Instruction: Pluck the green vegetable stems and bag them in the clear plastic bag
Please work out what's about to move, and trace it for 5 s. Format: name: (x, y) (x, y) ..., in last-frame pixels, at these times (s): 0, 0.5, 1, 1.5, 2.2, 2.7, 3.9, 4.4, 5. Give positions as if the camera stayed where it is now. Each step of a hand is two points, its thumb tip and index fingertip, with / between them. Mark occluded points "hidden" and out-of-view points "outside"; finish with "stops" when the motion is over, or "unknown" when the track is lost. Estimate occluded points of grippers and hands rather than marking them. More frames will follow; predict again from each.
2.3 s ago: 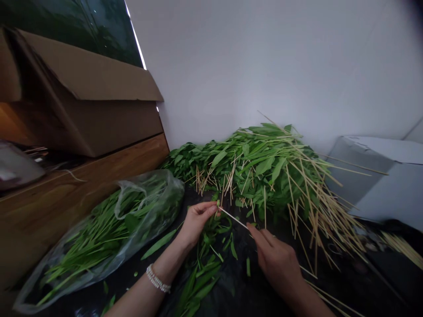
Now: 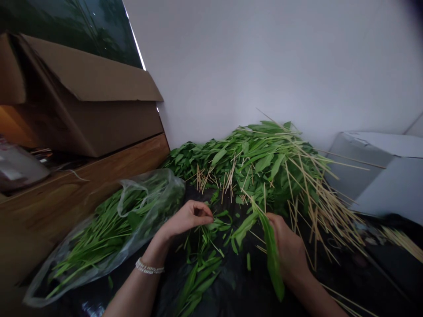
bamboo skewer: (256, 206) (256, 206) (251, 206) (248, 207) (235, 215) (234, 216) (235, 220) (254, 208) (256, 206)
small cluster of leafy green sprigs: (256, 222) (254, 222) (239, 223) (229, 223) (220, 228) (220, 228) (219, 231) (249, 226) (252, 225)
left hand: (215, 221)/(213, 222) (201, 222)/(200, 223) (205, 198)/(203, 196) (208, 196)/(210, 193) (216, 203)/(219, 202) (217, 205)/(219, 204) (224, 211)/(225, 212) (211, 203)/(215, 204) (216, 225)/(219, 223)
right hand: (271, 225)/(262, 219) (270, 226)/(262, 218) (268, 226)/(260, 220) (266, 228)/(257, 222) (259, 234)/(247, 224) (258, 234)/(246, 224) (257, 236)/(244, 227) (270, 227)/(262, 222) (272, 223)/(264, 222)

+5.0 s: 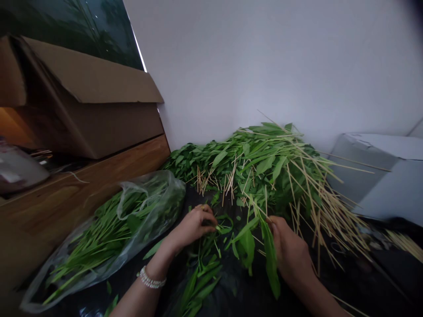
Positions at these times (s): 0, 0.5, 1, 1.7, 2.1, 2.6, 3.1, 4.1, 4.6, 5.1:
bamboo skewer: (258, 209) (236, 222) (236, 222) (236, 226) (243, 216) (259, 209) (258, 212) (255, 214) (242, 217) (236, 221)
small cluster of leafy green sprigs: (254, 229) (221, 239) (221, 236) (219, 238) (228, 233) (244, 226) (239, 226) (232, 226) (225, 226) (224, 231)
left hand: (217, 228)/(219, 227) (217, 210)/(217, 206) (218, 211)/(219, 208) (222, 219)/(221, 215) (213, 205)/(225, 216) (201, 208)/(197, 216) (201, 230)/(196, 231) (192, 207)/(195, 203) (204, 204)/(206, 201) (217, 210)/(218, 209)
right hand: (274, 227)/(266, 225) (261, 239)/(249, 234) (260, 239)/(248, 232) (259, 242)/(246, 234) (265, 236)/(254, 231) (272, 229)/(264, 226) (271, 231)/(263, 226) (268, 232)/(260, 228) (263, 236)/(253, 228) (258, 238)/(248, 231)

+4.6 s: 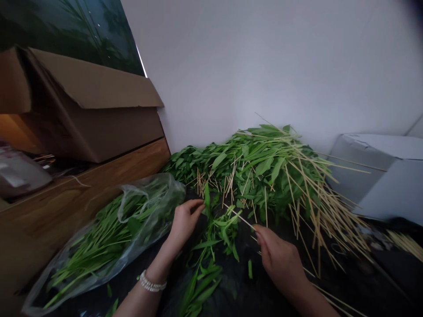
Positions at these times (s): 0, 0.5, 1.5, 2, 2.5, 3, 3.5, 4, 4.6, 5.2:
bamboo skewer: (242, 218) (236, 223) (235, 223) (234, 225) (234, 226) (235, 228) (260, 209) (268, 207) (234, 224) (236, 227)
small cluster of leafy green sprigs: (225, 228) (223, 233) (222, 233) (221, 233) (219, 234) (219, 235) (246, 228) (252, 223) (216, 239) (215, 241)
left hand: (204, 206)/(206, 203) (217, 212)/(218, 211) (217, 212)/(216, 211) (217, 212)/(216, 211) (218, 216)/(216, 215) (220, 218)/(219, 217) (216, 224)/(215, 224) (218, 258)/(221, 253) (211, 209)/(212, 207) (215, 213)/(217, 211)
right hand: (262, 237)/(252, 229) (258, 240)/(247, 233) (258, 241)/(246, 234) (256, 242)/(245, 234) (256, 244)/(244, 235) (257, 245)/(244, 236) (274, 230)/(267, 227) (278, 226)/(271, 223) (257, 242)/(246, 237) (257, 243)/(245, 238)

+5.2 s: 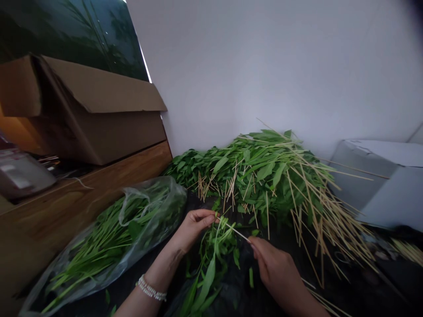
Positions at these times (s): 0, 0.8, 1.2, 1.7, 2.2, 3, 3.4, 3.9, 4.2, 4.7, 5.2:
bamboo skewer: (237, 232) (237, 233) (237, 235) (233, 215) (251, 202) (253, 202) (235, 181) (232, 146) (242, 150) (240, 164) (240, 164)
small cluster of leafy green sprigs: (217, 246) (216, 245) (215, 247) (205, 220) (226, 185) (223, 187) (208, 167) (229, 131) (239, 135) hidden hidden
left hand: (216, 217)/(218, 216) (219, 221)/(218, 220) (225, 233)/(227, 221) (218, 220)/(216, 217) (228, 233)/(226, 234) (265, 226)/(267, 227) (237, 192)/(236, 198) (231, 154)/(230, 158) (236, 154)/(235, 159) (212, 201)/(212, 205) (198, 274)/(193, 271)
right hand: (259, 249)/(246, 243) (259, 252)/(245, 244) (257, 251)/(244, 244) (263, 242)/(254, 239) (267, 237)/(260, 235) (266, 236)/(257, 238) (261, 234)/(251, 231) unknown

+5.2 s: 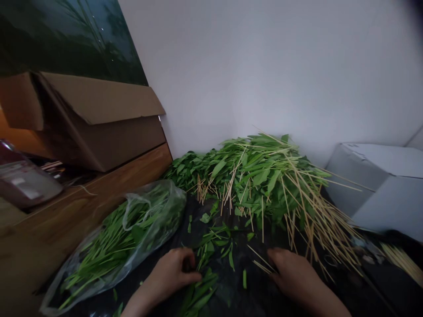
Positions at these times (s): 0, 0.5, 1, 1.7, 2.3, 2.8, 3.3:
handful of loose green leaves: (200, 291) (202, 282) (211, 242) (211, 234) (202, 242) stops
left hand: (196, 276)/(191, 273) (192, 274)/(194, 279) (213, 240)/(218, 241) (211, 220)/(215, 218) (185, 306)/(189, 308) (208, 239)/(211, 230) (168, 233)/(171, 228)
right hand: (279, 269)/(271, 266) (276, 264)/(267, 261) (266, 249)/(257, 249) (264, 251)/(255, 250) (261, 252)/(255, 253) (261, 254)/(252, 253) (264, 259)/(250, 256)

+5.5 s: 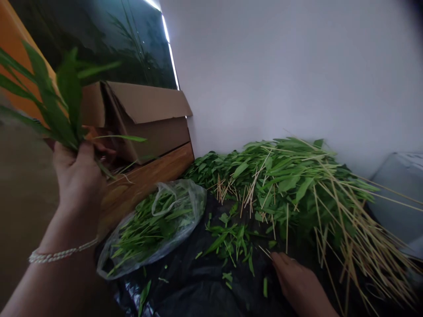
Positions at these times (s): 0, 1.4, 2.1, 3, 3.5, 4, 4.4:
bunch of long leafy green stems: (65, 110) (272, 255) stops
single long leafy green stem: hidden hidden (273, 218) (255, 219) (263, 231) (259, 229) (268, 215)
left hand: (103, 136)/(96, 134) (246, 218)/(253, 215) (251, 224)/(256, 228) (263, 241)/(270, 238) (267, 245)/(272, 241) (259, 237)/(264, 239) (227, 209)/(231, 207)
right hand: (288, 269)/(272, 264) (296, 295)/(295, 299) (282, 245)/(281, 248) (278, 250)/(278, 250) (280, 253)/(274, 253) (281, 256)/(272, 251) (302, 241)/(300, 238)

